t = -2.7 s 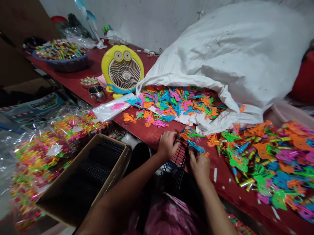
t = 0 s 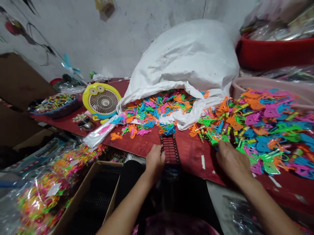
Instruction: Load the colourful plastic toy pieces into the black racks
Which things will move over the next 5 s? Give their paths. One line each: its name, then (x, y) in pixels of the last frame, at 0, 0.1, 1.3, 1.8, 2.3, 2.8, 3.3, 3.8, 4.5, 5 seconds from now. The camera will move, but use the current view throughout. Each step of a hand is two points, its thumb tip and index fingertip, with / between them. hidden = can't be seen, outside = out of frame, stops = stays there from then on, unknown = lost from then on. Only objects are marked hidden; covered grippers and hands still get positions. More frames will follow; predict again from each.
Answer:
black plastic rack: (170, 150) (176, 153) (197, 153) (197, 154) (197, 154) (197, 155) (194, 154) (195, 151) (188, 157) (171, 153)
green and orange toy pieces: (215, 137) (212, 137) (185, 140) (182, 142) (180, 140) (179, 141) (175, 146) (178, 145) (171, 134) (177, 134)
green and blue toy pieces: hidden hidden hidden hidden hidden hidden hidden (214, 136) (204, 135) (194, 138)
left hand: (163, 151)/(165, 147) (170, 155)/(171, 150) (174, 157)/(170, 161) (174, 156)/(172, 159) (175, 156)/(173, 159) (175, 157)/(173, 157) (176, 157)/(165, 146) (183, 156)/(168, 144) (171, 147)/(165, 143) (167, 144)/(169, 140)
right hand: (221, 151)/(220, 150) (216, 150)/(216, 148) (184, 149)/(190, 157) (182, 153)/(187, 159) (180, 154)/(184, 160) (179, 155)/(185, 162) (181, 156)/(180, 157) (197, 155)/(194, 151) (208, 144)/(210, 142) (193, 147)/(203, 154)

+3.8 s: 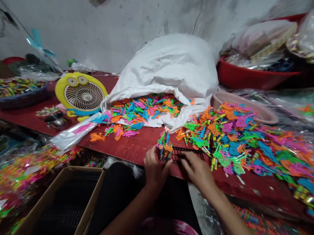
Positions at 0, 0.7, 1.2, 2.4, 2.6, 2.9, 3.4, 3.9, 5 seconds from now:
black plastic rack: (182, 154) (174, 160) (158, 156) (156, 162) (155, 160) (150, 156) (144, 161) (154, 156) (147, 157)
green and orange toy pieces: (167, 149) (161, 137) (167, 137) hidden hidden hidden hidden hidden hidden
green and blue toy pieces: (199, 140) (190, 139) (182, 142) (172, 142) (172, 141) (167, 135) (166, 141) stops
left hand: (170, 159)/(157, 147) (158, 150)/(153, 145) (155, 146)/(156, 142) (156, 145)/(158, 143) (154, 144)/(154, 136) (178, 152)/(176, 145) (169, 145)/(169, 140) (167, 149)/(165, 149) (162, 152)/(163, 153)
right hand: (183, 158)/(180, 154) (193, 148)/(194, 146) (180, 150)/(188, 157) (168, 152)/(174, 159) (169, 152)/(174, 159) (171, 154)/(171, 157) (165, 150)/(166, 152) (168, 149)/(167, 150) (167, 148)/(168, 152)

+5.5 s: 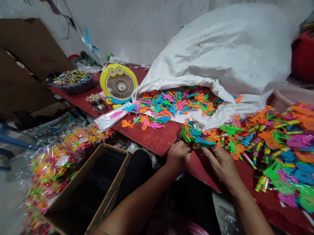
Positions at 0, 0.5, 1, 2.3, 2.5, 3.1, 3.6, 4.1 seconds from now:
black plastic rack: (181, 157) (182, 152) (183, 150) (186, 159) (186, 158) (183, 150) (169, 147) (170, 147)
green and blue toy pieces: (203, 140) (196, 138) (193, 136) (192, 138) (192, 137) (191, 134) hidden hidden
left hand: (190, 152)/(190, 152) (191, 153)/(191, 153) (189, 153)/(190, 153) (189, 151)/(189, 156) (184, 151)/(187, 150) (175, 144)/(176, 140) (200, 136)/(203, 129) (199, 136)/(205, 130)
right hand: (204, 150)/(203, 154) (197, 149)/(197, 152) (193, 148)/(194, 147) (192, 147)/(194, 152) (192, 147)/(195, 151) (199, 146)/(197, 136) (202, 139)/(195, 138) (199, 139)/(196, 144)

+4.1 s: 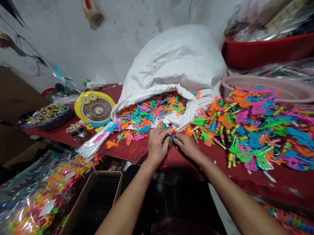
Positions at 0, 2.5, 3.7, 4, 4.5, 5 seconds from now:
black plastic rack: (150, 154) hidden (191, 156) stops
pink, green and orange toy pieces: hidden (212, 148) (183, 154) (187, 156) (180, 154) (178, 151)
right hand: (173, 139)/(173, 143) (205, 165)/(204, 165) (180, 164)/(182, 169) (182, 164)/(181, 166) (179, 163)/(177, 160) (177, 161)/(175, 156)

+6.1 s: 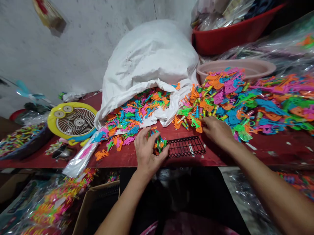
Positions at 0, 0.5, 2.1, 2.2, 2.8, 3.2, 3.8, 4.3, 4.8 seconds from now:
black plastic rack: (182, 147) (180, 148) (172, 152) (170, 152) (174, 155) (185, 147) (176, 146) (178, 146) (174, 147)
orange toy piece: (198, 125) (175, 131) hidden (165, 144) (166, 141) (163, 139) (164, 141) (164, 142) hidden
green, blue and orange toy pieces: hidden hidden hidden hidden hidden hidden (229, 128) (226, 128) (196, 138)
left hand: (166, 145)/(161, 134) (160, 146)/(161, 132) (166, 134)/(160, 120) (165, 134)/(163, 122) (165, 135)/(162, 120) (158, 133)/(151, 128) (161, 134)/(165, 132) (161, 134)/(166, 135) (162, 133)/(165, 135)
right hand: (204, 125)/(201, 125) (172, 139)/(170, 135) unknown

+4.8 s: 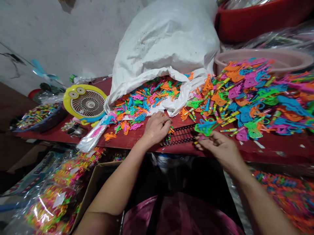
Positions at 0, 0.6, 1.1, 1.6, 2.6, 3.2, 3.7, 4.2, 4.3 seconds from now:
green, blue and orange toy pieces: (205, 129) (176, 134) (174, 135) (175, 134) (168, 131) (175, 132) (169, 130) stops
left hand: (170, 121)/(172, 124) (169, 120)/(172, 124) (170, 120)/(172, 125) (176, 128)/(177, 123) (180, 136)/(175, 130) (169, 122)/(174, 126) (180, 136)/(174, 129) (175, 133)/(174, 128) (174, 133)/(175, 125)
right hand: (200, 140)/(203, 138) (175, 143)/(176, 143) (175, 143)/(173, 143) (175, 140)/(175, 143) (181, 139)/(178, 134) (175, 137)/(175, 140) (173, 140)/(172, 137) (174, 144)/(170, 137) (175, 146)/(171, 137)

